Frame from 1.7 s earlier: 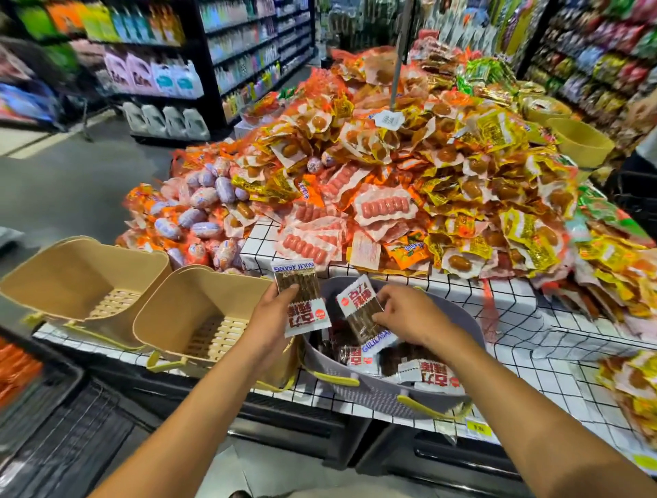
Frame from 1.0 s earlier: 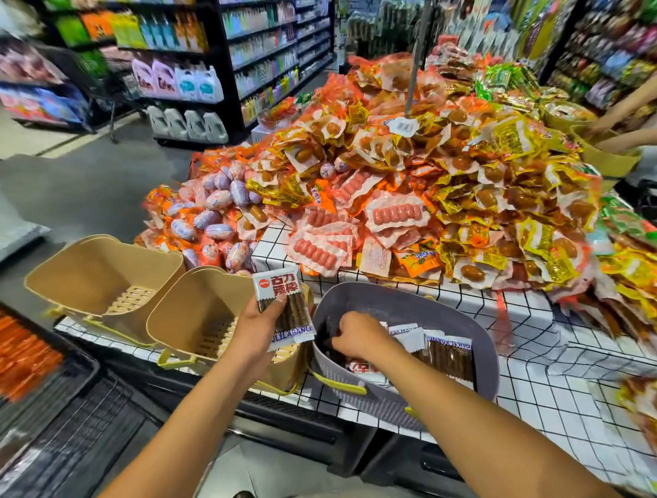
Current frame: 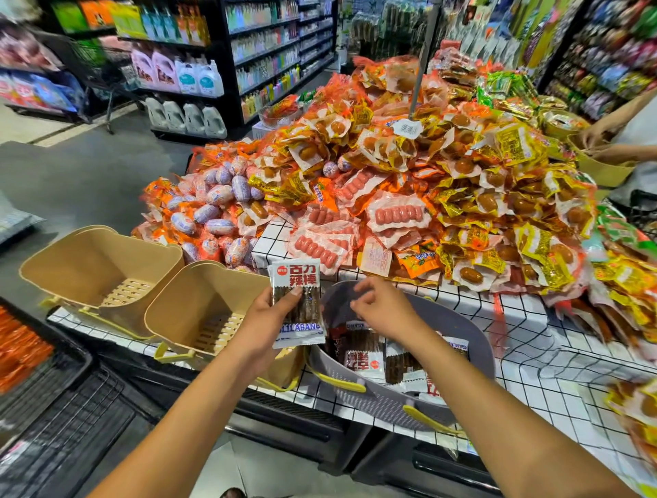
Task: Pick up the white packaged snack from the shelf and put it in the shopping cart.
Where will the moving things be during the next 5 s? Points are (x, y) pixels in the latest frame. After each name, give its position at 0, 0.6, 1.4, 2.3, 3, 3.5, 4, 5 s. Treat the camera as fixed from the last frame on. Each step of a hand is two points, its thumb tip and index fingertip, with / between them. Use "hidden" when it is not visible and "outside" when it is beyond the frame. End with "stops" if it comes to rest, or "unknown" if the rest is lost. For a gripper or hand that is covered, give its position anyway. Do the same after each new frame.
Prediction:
white spicy-stick snack packets: (298, 303) (284, 313) (49, 398) outside outside outside outside (28, 415)
white spicy-stick snack packet: hidden (357, 347) (126, 342) outside (60, 420) (58, 423) (38, 423) hidden
left hand: (299, 291)/(302, 282) (283, 301)/(286, 293) (48, 392)/(60, 381) outside outside outside outside outside
right hand: (353, 310)/(356, 296) (364, 326)/(353, 323) (157, 344)/(147, 332) outside (73, 417)/(78, 418) (75, 410)/(78, 411) (34, 401)/(39, 402) (62, 419)/(65, 413)

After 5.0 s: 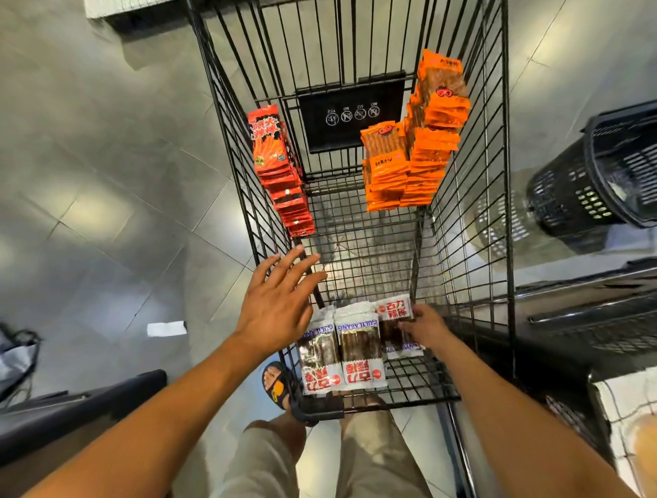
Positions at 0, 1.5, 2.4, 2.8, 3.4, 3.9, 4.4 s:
white spicy-stick snack packets: (396, 325) outside hidden hidden hidden hidden hidden
left hand: (305, 303)/(316, 272) outside unknown
right hand: (400, 330)/(402, 320) outside unknown

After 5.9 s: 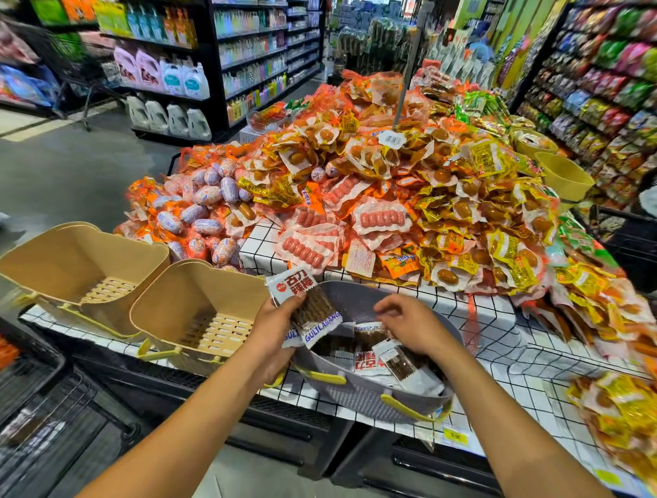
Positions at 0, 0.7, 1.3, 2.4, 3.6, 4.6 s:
white spicy-stick snack packets: (304, 306) (273, 316) outside outside outside outside
white spicy-stick snack packet: hidden (336, 310) (67, 340) outside hidden hidden
left hand: (304, 299)/(306, 291) (264, 306)/(268, 297) outside outside outside outside
right hand: (382, 319)/(375, 312) (346, 294)/(338, 283) (65, 350)/(64, 300) outside outside outside

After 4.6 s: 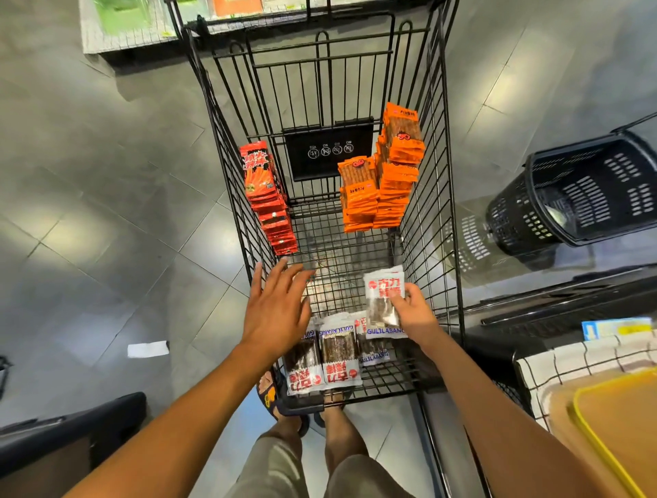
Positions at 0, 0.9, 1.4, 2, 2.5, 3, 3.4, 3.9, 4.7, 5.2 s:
white spicy-stick snack packets: (385, 302) (369, 339) (368, 347) (368, 347) hidden hidden hidden hidden hidden hidden
left hand: (306, 302)/(307, 272) (298, 319)/(299, 302) (299, 375)/(309, 350) outside outside unknown
right hand: (389, 293)/(390, 291) (372, 340)/(379, 332) (383, 383)/(394, 357) outside unknown

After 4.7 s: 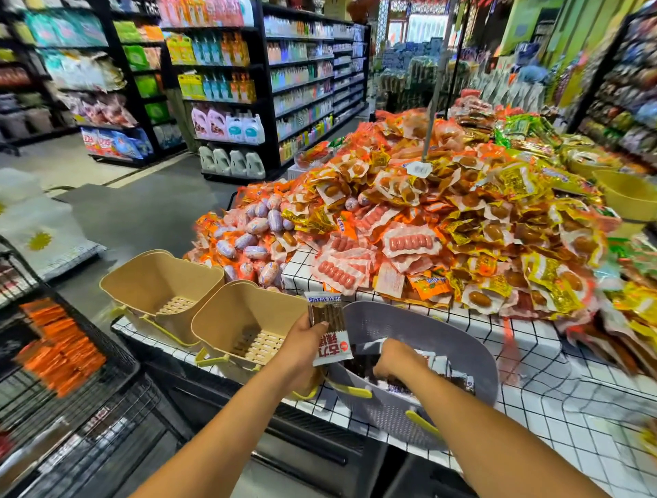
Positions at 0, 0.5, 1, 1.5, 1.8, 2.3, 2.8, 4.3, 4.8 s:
white spicy-stick snack packets: (328, 328) (343, 323) (337, 323) (337, 324) (345, 315) (324, 328) (325, 333) outside outside
white spicy-stick snack packet: hidden hidden hidden (406, 341) (374, 329) hidden hidden hidden hidden
white spicy-stick snack packet: hidden hidden hidden hidden hidden (427, 388) (424, 387) (48, 358) (40, 372)
left hand: (324, 325)/(332, 313) (340, 308)/(351, 307) (334, 316)/(339, 309) (332, 313)/(337, 305) (345, 297)/(349, 295) (324, 315)/(322, 305) (325, 319)/(323, 308) outside outside
right hand: (380, 374)/(388, 365) (362, 327)/(370, 312) (426, 378)/(393, 370) (407, 327)/(408, 338) (366, 305)/(363, 317) (411, 362)/(395, 354) (446, 401)/(416, 376) (80, 363)/(68, 355) (59, 370)/(51, 368)

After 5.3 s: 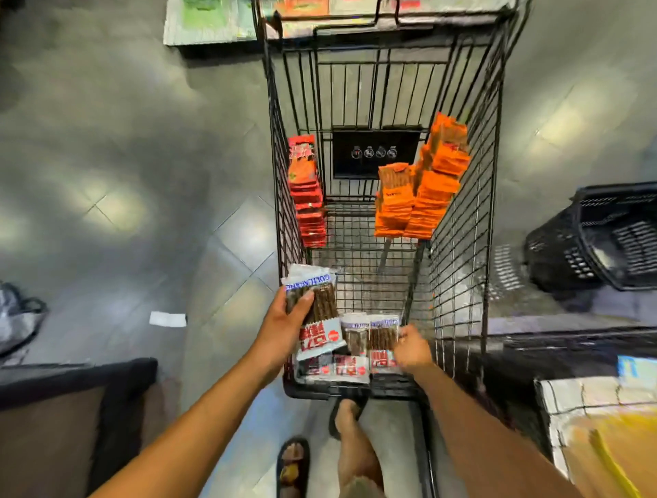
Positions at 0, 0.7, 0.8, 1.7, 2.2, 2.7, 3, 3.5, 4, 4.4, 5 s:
white spicy-stick snack packets: (314, 311) (356, 291) (382, 295) (383, 345) (384, 348) (384, 348) (384, 348) hidden hidden hidden hidden
left hand: (310, 294)/(312, 287) (349, 278)/(344, 267) (339, 287)/(330, 259) (314, 311)/(313, 285) (295, 405)/(300, 360) outside outside unknown
right hand: (405, 352)/(392, 340) (366, 289)/(358, 288) (389, 293)/(381, 298) (384, 347)/(399, 341) (381, 408)/(394, 380) outside outside unknown

